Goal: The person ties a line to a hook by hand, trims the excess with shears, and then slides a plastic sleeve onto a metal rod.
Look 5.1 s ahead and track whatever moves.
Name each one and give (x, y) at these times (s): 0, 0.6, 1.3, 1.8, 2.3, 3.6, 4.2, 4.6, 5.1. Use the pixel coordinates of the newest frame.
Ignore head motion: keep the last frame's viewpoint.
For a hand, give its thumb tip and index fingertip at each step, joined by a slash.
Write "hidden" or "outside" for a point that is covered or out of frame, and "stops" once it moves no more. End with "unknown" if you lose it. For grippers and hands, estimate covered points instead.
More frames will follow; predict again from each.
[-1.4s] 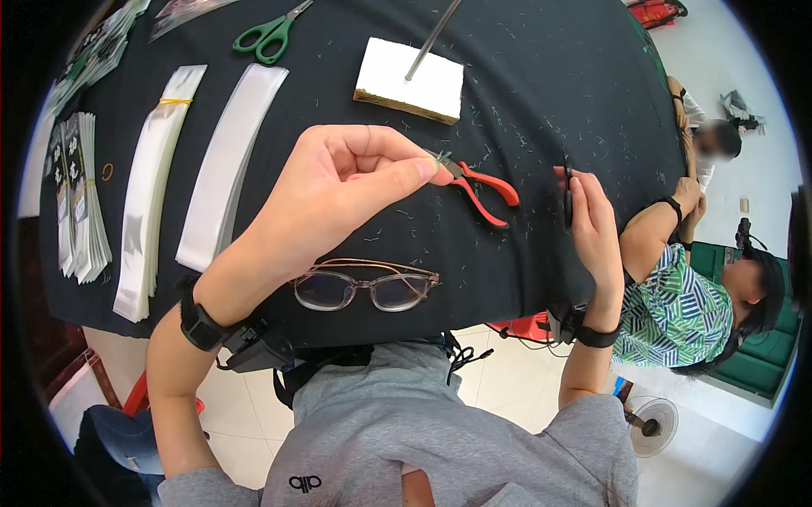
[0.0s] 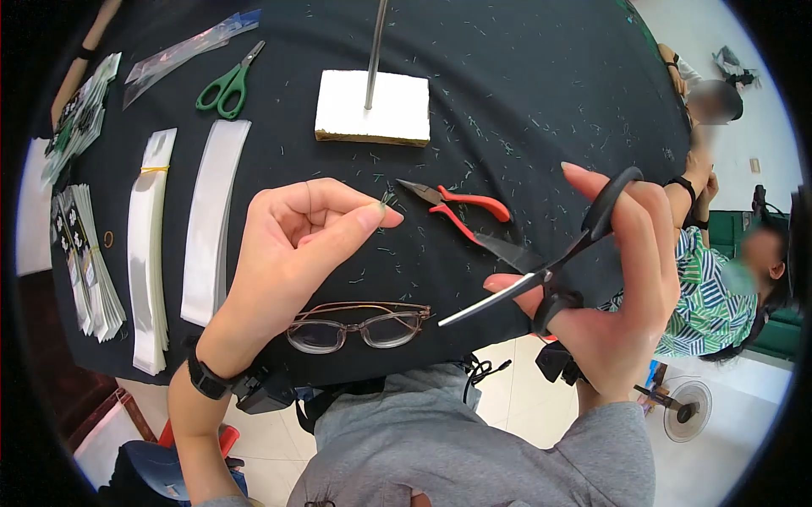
black shears: (553, 269) (473, 227) (461, 232) (462, 233) (463, 233) (470, 234) (536, 196) stops
fishing hooks with thin green line: (386, 203) (403, 224) (405, 233) (404, 237) (395, 237) (405, 241) (411, 236) (432, 272) (431, 287)
left hand: (373, 218)/(387, 217) (384, 242)/(395, 241) (386, 253)/(400, 238) (389, 251)/(406, 241) (386, 251)/(405, 238) (389, 257)/(407, 244) (387, 247)/(401, 252) (398, 288)/(399, 296) (407, 303)/(409, 307)
right hand: (499, 288)/(579, 180) (446, 275)/(502, 218) (442, 284)/(489, 231) (441, 285)/(486, 234) (442, 281)/(490, 235) (444, 275)/(497, 238) (532, 204)/(556, 198) (537, 206)/(543, 189) (437, 293)/(435, 274)

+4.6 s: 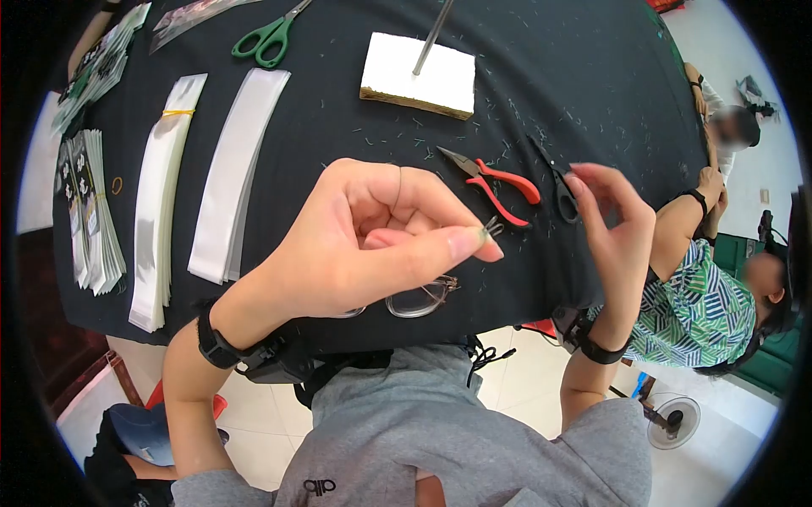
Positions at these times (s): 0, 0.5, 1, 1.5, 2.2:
fishing hooks with thin green line: (491, 229) (488, 244) (594, 151) hidden hidden
left hand: (456, 242)/(453, 252) (464, 258)/(463, 264) (304, 20)/(437, 103) unknown
right hand: (570, 191)/(577, 176) (490, 253)/(495, 230) (615, 157)/(628, 152) unknown

